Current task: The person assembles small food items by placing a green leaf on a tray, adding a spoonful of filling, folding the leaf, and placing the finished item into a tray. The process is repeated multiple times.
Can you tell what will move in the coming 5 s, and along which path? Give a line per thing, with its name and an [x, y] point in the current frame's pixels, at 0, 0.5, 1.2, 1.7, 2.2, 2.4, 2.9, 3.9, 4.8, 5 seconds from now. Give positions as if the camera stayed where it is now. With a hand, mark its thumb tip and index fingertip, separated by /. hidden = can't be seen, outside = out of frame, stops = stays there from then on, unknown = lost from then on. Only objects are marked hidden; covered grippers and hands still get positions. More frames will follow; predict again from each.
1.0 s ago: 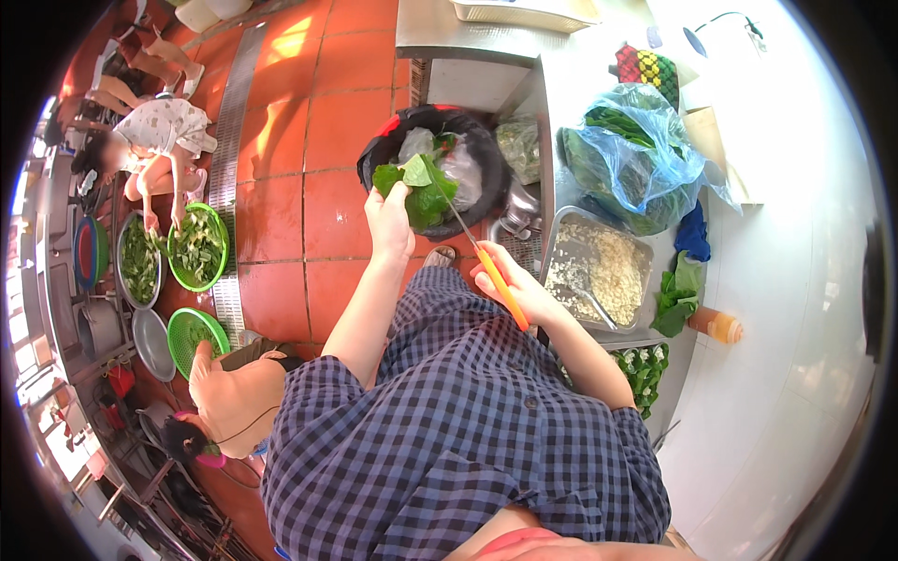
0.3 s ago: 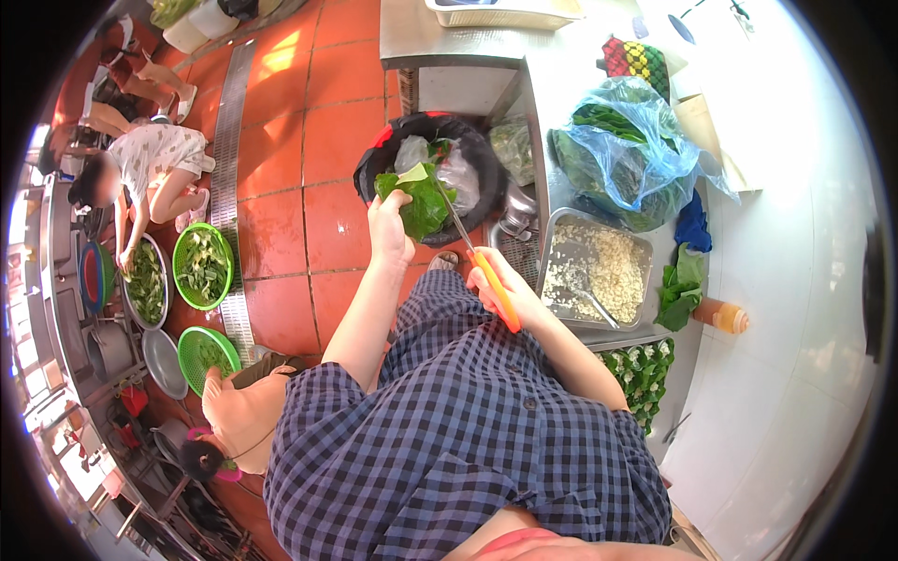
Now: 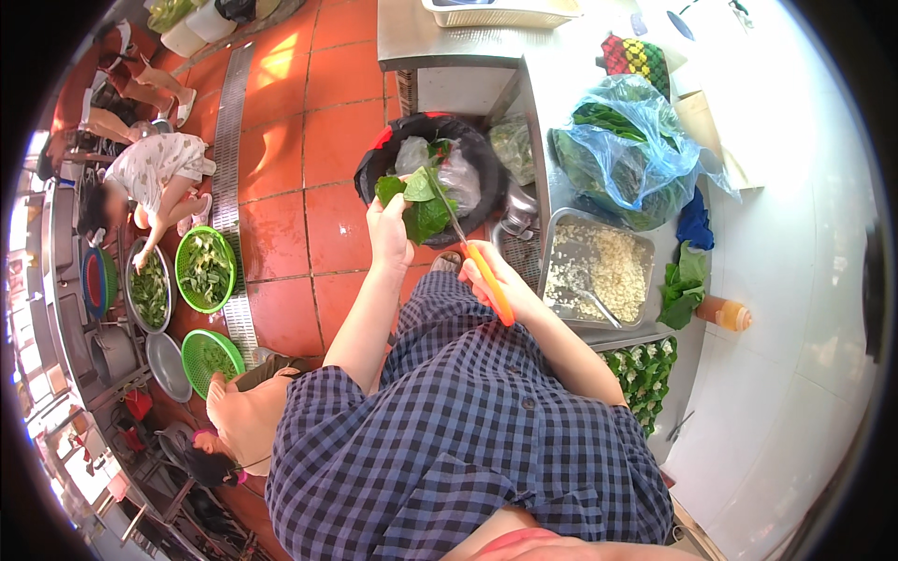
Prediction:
green leaf: [421, 208] [402, 182] [421, 193] [430, 188] [434, 184] [441, 180] [430, 154] [500, 197] [554, 268] [560, 289]
orange-handled scissors: [473, 252] [469, 205] [480, 242] [488, 248] [487, 245] [485, 227] [470, 179] [658, 249] [677, 252] [677, 252]
left hand: [404, 195]/[409, 177] [400, 178]/[411, 173] [420, 184]/[426, 180] [429, 194]/[433, 169] [436, 188]/[439, 163] [441, 182]/[446, 158] [433, 155]/[441, 140] [488, 183]/[493, 177] [555, 256]/[556, 245] [555, 280]/[561, 270]
right hand: [462, 263]/[462, 247] [464, 211]/[460, 219] [475, 254]/[471, 240] [483, 262]/[476, 244] [481, 256]/[473, 246] [477, 237]/[471, 227] [460, 180]/[458, 192] [657, 258]/[671, 251] [562, 284]/[566, 265] [570, 288]/[577, 280]

